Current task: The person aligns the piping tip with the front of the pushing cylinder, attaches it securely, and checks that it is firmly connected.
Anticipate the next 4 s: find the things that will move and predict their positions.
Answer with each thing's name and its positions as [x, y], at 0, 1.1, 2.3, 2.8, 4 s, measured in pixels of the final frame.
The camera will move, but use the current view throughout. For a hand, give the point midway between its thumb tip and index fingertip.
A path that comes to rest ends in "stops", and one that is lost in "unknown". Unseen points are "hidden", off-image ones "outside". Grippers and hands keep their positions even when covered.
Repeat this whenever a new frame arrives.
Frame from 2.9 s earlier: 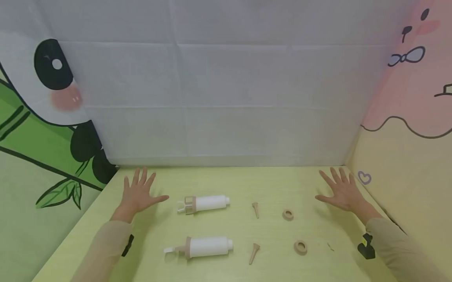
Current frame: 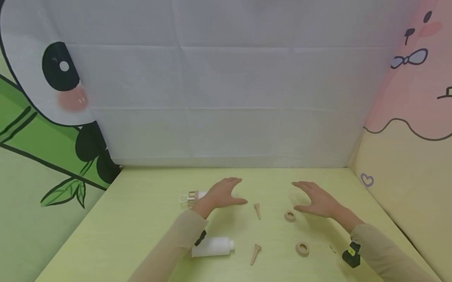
left hand: [237, 190] [244, 197] [249, 203] [252, 205] [252, 209]
right hand: [286, 194] [281, 201] [280, 205] stops

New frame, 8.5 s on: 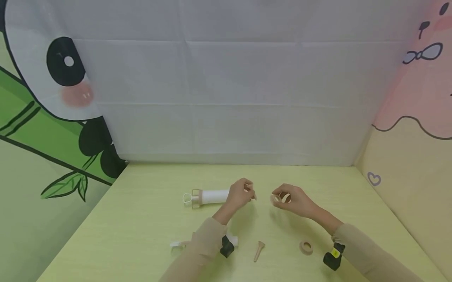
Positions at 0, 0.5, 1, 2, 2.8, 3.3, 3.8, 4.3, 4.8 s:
beige piping tip: [253, 194] [245, 193] [246, 191] [252, 190] [256, 192] [260, 191] stops
beige coupler ring: [275, 199] [267, 196] [258, 193] [256, 190] stops
left hand: [246, 187] [238, 188] [236, 188] [244, 191] [248, 191] stops
right hand: [266, 199] [259, 197] [250, 194] [249, 190] stops

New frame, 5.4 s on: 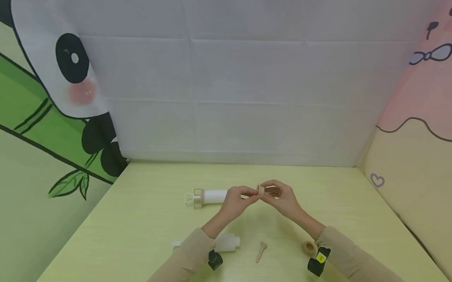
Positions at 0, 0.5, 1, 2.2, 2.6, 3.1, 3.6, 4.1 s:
white piping cylinder with beige collar: [213, 197] [213, 197] [213, 197] [213, 197] [213, 197] [217, 201] [223, 201] [217, 201]
beige piping tip: [267, 192] [272, 195] stops
beige coupler ring: [261, 190] [265, 193] [266, 193] [268, 195] stops
left hand: [254, 194] [254, 197] [237, 193] [196, 192] [200, 197] [200, 199] [204, 201] [199, 201]
right hand: [254, 191] [258, 193] [259, 194] [261, 196] stops

